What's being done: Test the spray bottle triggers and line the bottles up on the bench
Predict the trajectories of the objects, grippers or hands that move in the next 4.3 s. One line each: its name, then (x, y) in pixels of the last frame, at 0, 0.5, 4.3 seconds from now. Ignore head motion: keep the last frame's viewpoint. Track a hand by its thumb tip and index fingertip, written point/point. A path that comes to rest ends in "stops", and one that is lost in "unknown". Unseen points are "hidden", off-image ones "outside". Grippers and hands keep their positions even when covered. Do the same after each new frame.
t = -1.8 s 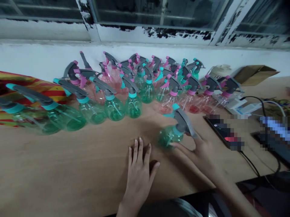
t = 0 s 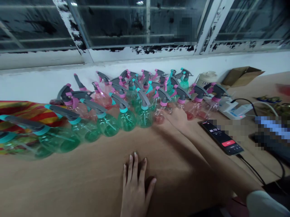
pink spray bottle with pink and grey trigger: (161, 109) (173, 142) (180, 167)
left hand: (149, 175)/(146, 160) (156, 177)/(148, 157) (154, 178)/(147, 161)
right hand: (159, 109)/(167, 105) (172, 150)/(180, 148) (174, 160)/(168, 150)

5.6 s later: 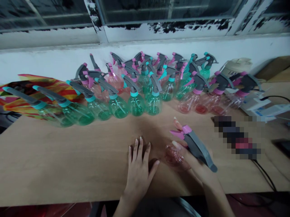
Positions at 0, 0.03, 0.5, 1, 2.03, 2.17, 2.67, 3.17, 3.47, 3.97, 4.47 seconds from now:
pink spray bottle with pink and grey trigger: (181, 151) (180, 151) (180, 151) (180, 150) (180, 150) (181, 151) (180, 150) (176, 115) (172, 103) (171, 99) (171, 99)
left hand: (155, 159)/(150, 144) (155, 159)/(150, 144) (154, 159)/(150, 144) (155, 159)/(150, 144) (154, 159)/(150, 144) (155, 159)/(150, 144) (152, 158)/(149, 144) (151, 157)/(149, 144) (150, 158)/(149, 144) (149, 157)/(148, 144) (148, 156)/(148, 142)

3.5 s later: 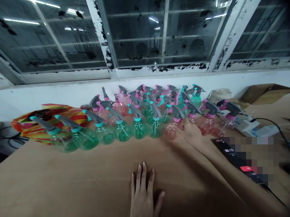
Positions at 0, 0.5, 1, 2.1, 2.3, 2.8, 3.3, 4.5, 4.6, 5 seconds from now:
pink spray bottle with pink and grey trigger: (189, 117) (189, 117) (188, 118) (164, 168) (162, 175) (166, 173) (175, 171) (179, 170) stops
left hand: (156, 188)/(154, 170) (154, 187)/(153, 169) (153, 185)/(153, 167) (164, 196)/(149, 168) (161, 196)/(148, 169) (157, 194)/(149, 169) (151, 188)/(147, 168) (152, 188)/(148, 169) unknown
right hand: (173, 125)/(180, 121) (174, 122)/(181, 117) (189, 118)/(196, 114) (160, 175)/(169, 164) (158, 181)/(163, 165) (159, 168)/(153, 158) (168, 168)/(164, 162) (171, 162)/(167, 155) (171, 162)/(167, 154) (169, 160)/(170, 160)

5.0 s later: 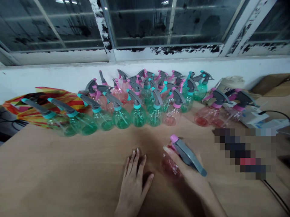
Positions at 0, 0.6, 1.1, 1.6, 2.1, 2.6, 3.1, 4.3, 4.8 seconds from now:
right hand: (167, 149)/(168, 149) (168, 151)/(166, 137) (166, 154)/(166, 146) (166, 153)/(164, 150) (167, 154)/(164, 146) (166, 152)/(168, 156) (168, 154)/(165, 143) (165, 150)/(165, 150) (167, 152)/(164, 143)

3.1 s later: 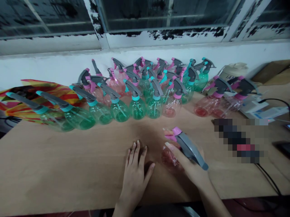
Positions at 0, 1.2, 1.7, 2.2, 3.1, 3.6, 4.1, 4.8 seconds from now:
pink spray bottle with pink and grey trigger: (176, 153) (174, 152) (175, 151) (175, 153) (175, 156) (176, 158) (181, 156) (195, 112)
left hand: (151, 162)/(147, 147) (151, 162)/(147, 147) (150, 162)/(147, 147) (150, 162)/(147, 147) (152, 164)/(148, 148) (175, 171)/(168, 148) (179, 170)/(172, 147) (165, 165)/(165, 146)
right hand: (168, 145)/(165, 135) (166, 141)/(165, 141) (167, 143)/(164, 134) unknown

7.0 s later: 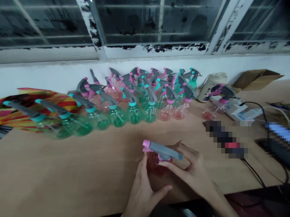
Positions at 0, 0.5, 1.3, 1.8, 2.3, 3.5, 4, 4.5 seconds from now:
pink spray bottle with pink and grey trigger: (160, 160) (156, 165) (164, 158) (163, 159) (163, 157) (164, 158) (163, 157) (165, 159)
left hand: (164, 183)/(146, 154) (161, 182)/(149, 155) (141, 168)/(138, 150) (143, 167)/(140, 151) stops
right hand: (162, 165)/(163, 154) (154, 175)/(151, 144) (154, 150)/(151, 141) (154, 149)/(158, 151) (155, 149)/(152, 139) (155, 150)/(153, 139) (154, 149)/(153, 140) (156, 149)/(157, 150)

